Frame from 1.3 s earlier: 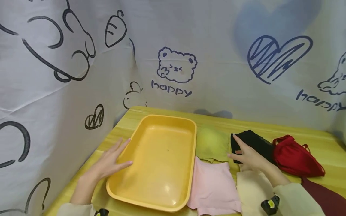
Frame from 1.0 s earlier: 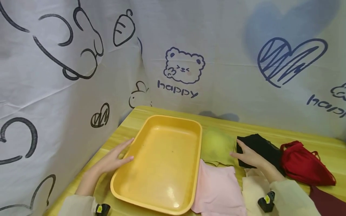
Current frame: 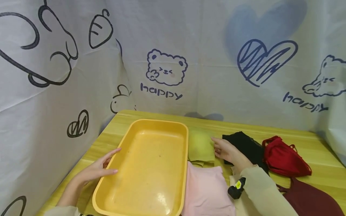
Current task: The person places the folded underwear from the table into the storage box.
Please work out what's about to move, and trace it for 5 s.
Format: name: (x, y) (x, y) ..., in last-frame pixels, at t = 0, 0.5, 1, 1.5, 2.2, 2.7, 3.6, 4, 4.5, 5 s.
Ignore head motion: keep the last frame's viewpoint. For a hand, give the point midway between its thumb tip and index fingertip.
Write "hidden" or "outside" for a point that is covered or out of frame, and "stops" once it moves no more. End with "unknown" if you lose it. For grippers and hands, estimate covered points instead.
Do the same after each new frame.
yellow-green folded bra: (201, 146) (199, 144) (204, 130) (185, 132) (159, 143) (155, 146) (151, 149) stops
right hand: (211, 135) (201, 133) (207, 121) (188, 124) (164, 131) (164, 136) (164, 133) (180, 130) (200, 130) (229, 131)

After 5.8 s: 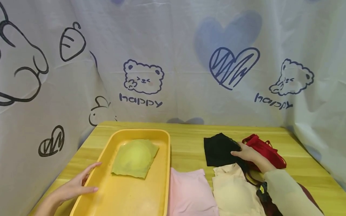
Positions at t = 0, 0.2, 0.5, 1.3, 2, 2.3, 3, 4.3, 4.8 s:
black folded bra: (222, 150) (221, 150) (218, 151) (214, 151) (196, 155) (197, 155) (192, 154) (190, 132) (179, 129)
right hand: (230, 145) (228, 146) (224, 147) (221, 140) (206, 140) (205, 140) (198, 135) (196, 122) (188, 118)

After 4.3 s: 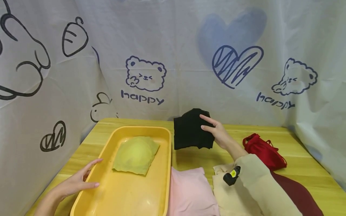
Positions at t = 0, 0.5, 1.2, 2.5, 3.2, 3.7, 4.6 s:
black folded bra: (192, 130) (181, 126) (158, 132) (140, 146) (136, 151) stops
right hand: (198, 120) (190, 116) (168, 122) (147, 136) (146, 141) (153, 136) (169, 131)

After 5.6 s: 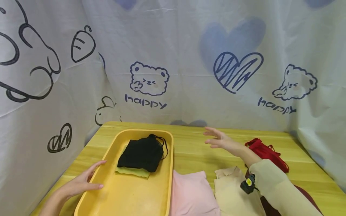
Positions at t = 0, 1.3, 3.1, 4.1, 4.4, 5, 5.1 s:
bright red folded bra: (267, 153) (267, 153) hidden (249, 138) (241, 134) (223, 133) (220, 134)
right hand: (203, 133) (238, 133) unknown

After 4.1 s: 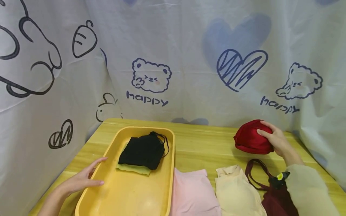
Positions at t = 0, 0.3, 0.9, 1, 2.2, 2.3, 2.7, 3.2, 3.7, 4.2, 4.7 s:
bright red folded bra: (254, 137) (246, 133) (227, 132) (224, 132) (187, 142) (183, 142) (169, 143) (155, 142) (146, 143) (143, 148) (142, 149)
right hand: (252, 124) (246, 120) (229, 119) (227, 120) (194, 128) (190, 128) (178, 129) (165, 129) (154, 132) (150, 137) (152, 139)

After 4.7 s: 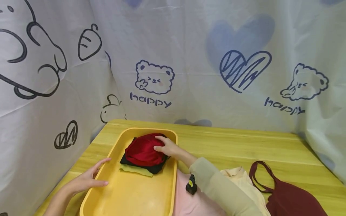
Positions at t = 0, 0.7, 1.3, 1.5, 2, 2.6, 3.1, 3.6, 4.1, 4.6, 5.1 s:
pink folded bra: (191, 202) (191, 202) (191, 202) (191, 202) (191, 202) (191, 202) (191, 202) (197, 198) (197, 199) (197, 198) (201, 196)
right hand: (155, 140) (164, 141) (173, 146) (178, 146) (183, 151) (191, 161) (196, 173) (195, 177) (195, 179) (195, 175) (195, 171)

